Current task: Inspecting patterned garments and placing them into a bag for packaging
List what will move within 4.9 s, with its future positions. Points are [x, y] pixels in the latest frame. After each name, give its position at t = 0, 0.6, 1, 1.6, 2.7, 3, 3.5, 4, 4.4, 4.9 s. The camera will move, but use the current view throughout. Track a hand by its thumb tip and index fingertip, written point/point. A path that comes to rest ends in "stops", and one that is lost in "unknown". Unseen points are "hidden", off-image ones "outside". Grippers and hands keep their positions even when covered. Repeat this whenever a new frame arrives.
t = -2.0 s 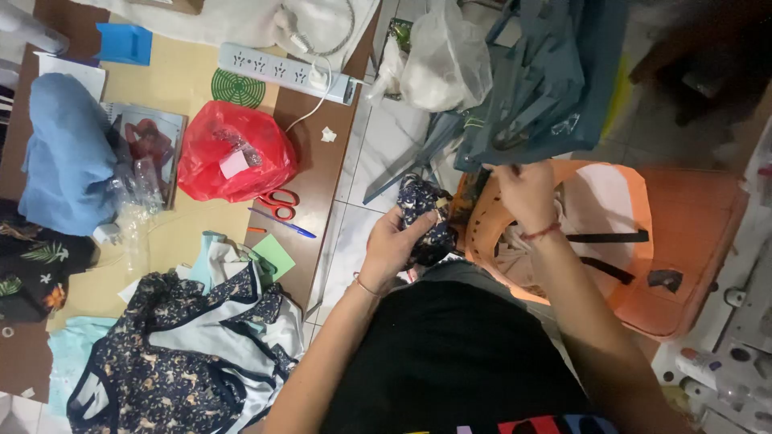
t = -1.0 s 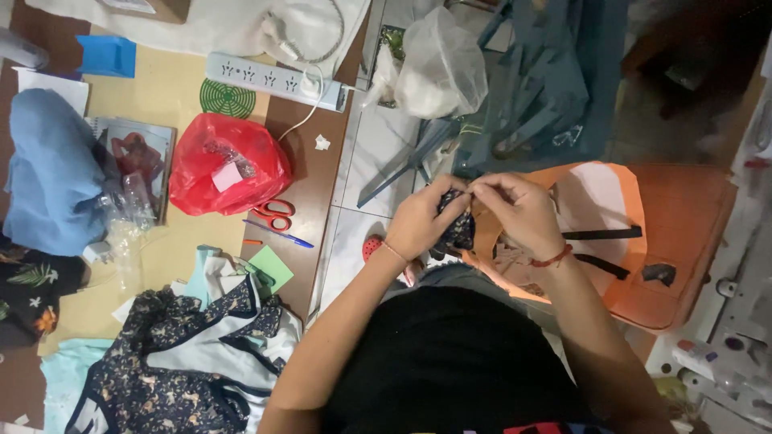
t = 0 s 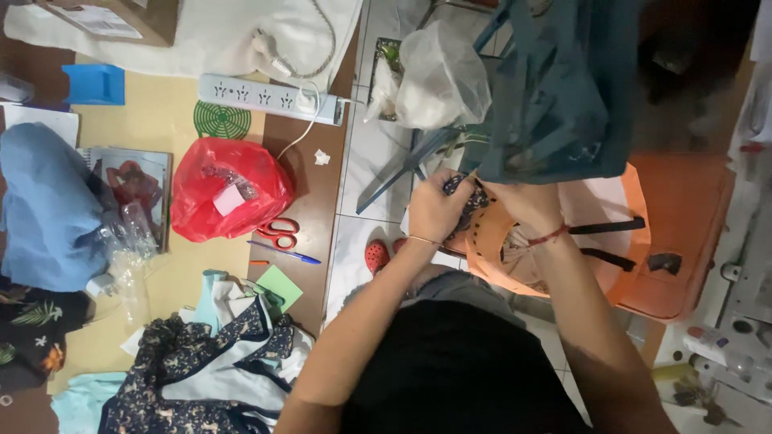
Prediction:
navy patterned baby garment with pale lining: [462, 193] [449, 169] [454, 183] [452, 215] outside outside outside outside outside outside
left hand: [472, 180]/[465, 184] [472, 180]/[466, 181] [471, 183]/[466, 185] [441, 186]/[442, 191] outside outside outside outside outside outside
right hand: [481, 162]/[489, 149] [479, 159]/[485, 149] [491, 167]/[502, 144] [455, 259]/[457, 242] outside outside [213, 392]/[200, 350] [211, 363]/[214, 342] [207, 356]/[209, 345] outside

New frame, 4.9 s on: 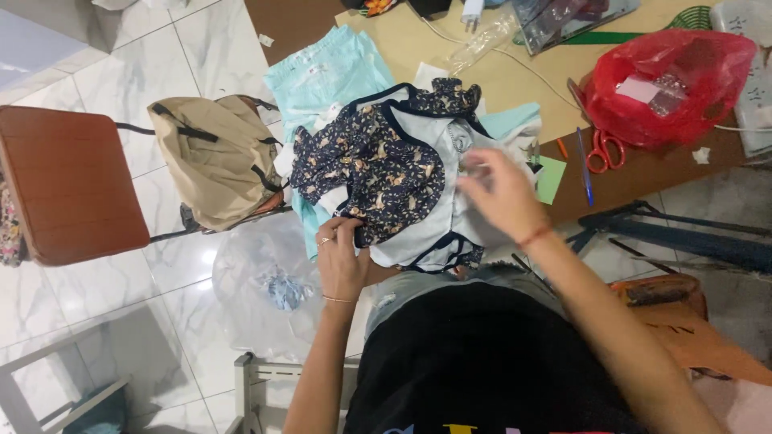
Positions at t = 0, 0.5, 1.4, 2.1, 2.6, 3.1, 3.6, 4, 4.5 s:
navy patterned baby garment with pale lining: [398, 175] [395, 185] [383, 174] [407, 171] [411, 171] [414, 169] [419, 179] [422, 174] [405, 168]
left hand: [361, 244]/[359, 221] [354, 248]/[355, 237] [322, 248]/[326, 220] [373, 110]/[360, 97] [462, 255]/[468, 224] [462, 245]/[459, 227] [439, 130]/[431, 104] [446, 110]/[435, 86] [460, 187]/[440, 175]
right hand: [453, 180]/[464, 158] [441, 210]/[458, 189] [406, 100]/[402, 80] [443, 182]/[443, 170] [492, 174]/[514, 138] [512, 136]/[518, 141] [467, 177]/[471, 165] [463, 171]/[466, 159] [463, 169]/[457, 159]

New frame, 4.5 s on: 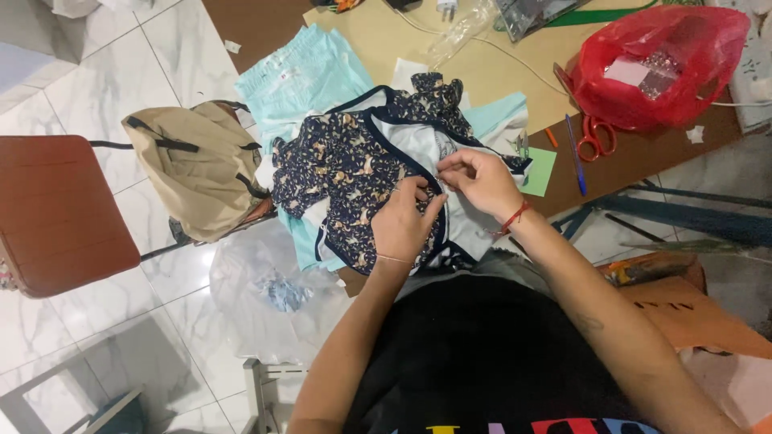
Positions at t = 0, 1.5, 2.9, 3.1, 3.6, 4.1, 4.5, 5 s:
navy patterned baby garment with pale lining: [386, 181] [388, 178] [389, 181] [388, 179] [387, 179] [390, 183] [434, 198] outside
left hand: [444, 197]/[423, 186] [439, 193]/[430, 183] [441, 197]/[428, 182] [439, 196]/[427, 182] [447, 195]/[427, 186] [453, 198]/[431, 193] [483, 237]/[485, 230] outside
right hand: [446, 176]/[439, 166] [445, 174]/[441, 169] [442, 175]/[451, 177] [451, 169]/[456, 176] [453, 173]/[451, 180] [448, 185]/[454, 187] [495, 232]/[498, 236] outside

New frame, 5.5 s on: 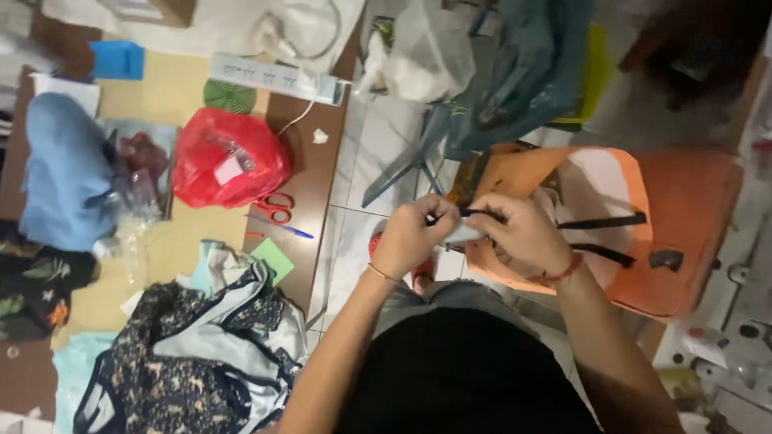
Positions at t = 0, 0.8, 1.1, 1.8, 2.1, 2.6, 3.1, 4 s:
navy patterned baby garment with pale lining: [461, 227] [429, 209] [440, 212] [439, 203] [439, 203] [446, 202] [445, 209] [459, 187]
left hand: [456, 217]/[452, 216] [435, 231]/[437, 229] [445, 227]/[447, 225] [448, 224]/[449, 221] [445, 224]/[447, 223] [446, 218]/[445, 221] [445, 199]/[445, 198] [455, 180]/[457, 179]
right hand: [467, 218]/[469, 220] [535, 48]/[532, 49] [512, 92]/[508, 94] [465, 156]/[467, 137] [497, 148]/[496, 135] [572, 88]/[578, 97] [499, 134]/[504, 127] [479, 172]/[470, 170]

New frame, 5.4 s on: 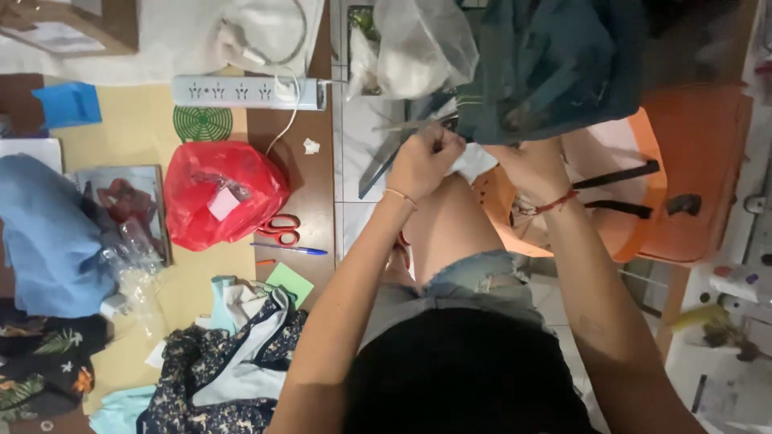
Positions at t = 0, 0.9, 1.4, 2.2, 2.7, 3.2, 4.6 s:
navy patterned baby garment with pale lining: [468, 154] [482, 180] [448, 215] [339, 330] outside outside outside
left hand: [459, 144]/[457, 147] [491, 173]/[487, 164] [438, 207]/[438, 198] outside outside outside outside
right hand: [475, 127]/[483, 102] [499, 168]/[495, 162] [496, 216]/[486, 197] [366, 237]/[354, 236] outside outside outside

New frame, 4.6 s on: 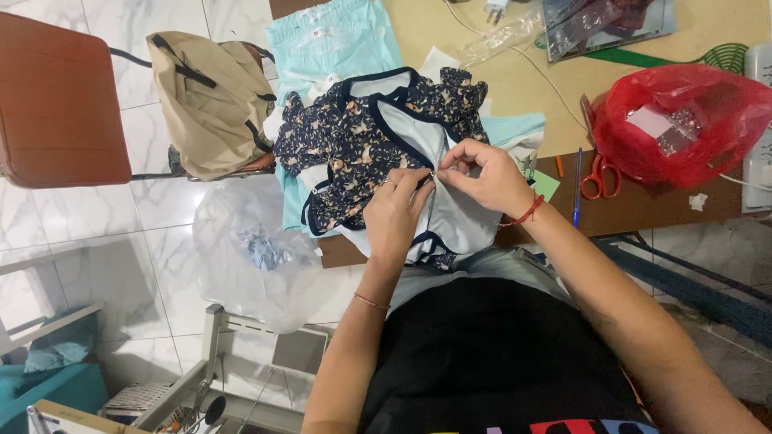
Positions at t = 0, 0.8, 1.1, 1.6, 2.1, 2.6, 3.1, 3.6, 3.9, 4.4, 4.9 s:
navy patterned baby garment with pale lining: [398, 163] [393, 157] [395, 157] [395, 157] [400, 164] [410, 170] [402, 183] [392, 180] [396, 174] [376, 183] [374, 179]
left hand: [428, 183]/[425, 172] [432, 178]/[426, 171] [429, 176]/[431, 167] [430, 178]/[431, 172] [396, 211]/[395, 202] [425, 224]/[429, 205] [371, 210]/[340, 187] [423, 225]/[412, 212] [418, 226]/[408, 226] [344, 194]/[318, 187] [300, 160]/[285, 141]
right hand: [441, 176]/[442, 166] [437, 172]/[437, 161] [439, 174]/[439, 162] [442, 176]/[443, 166] [470, 163]/[471, 140] [473, 169]/[462, 178] [457, 166]/[463, 130] [483, 124]/[496, 131] [490, 123]/[498, 130] [406, 142]/[408, 109] [413, 107]/[404, 86]

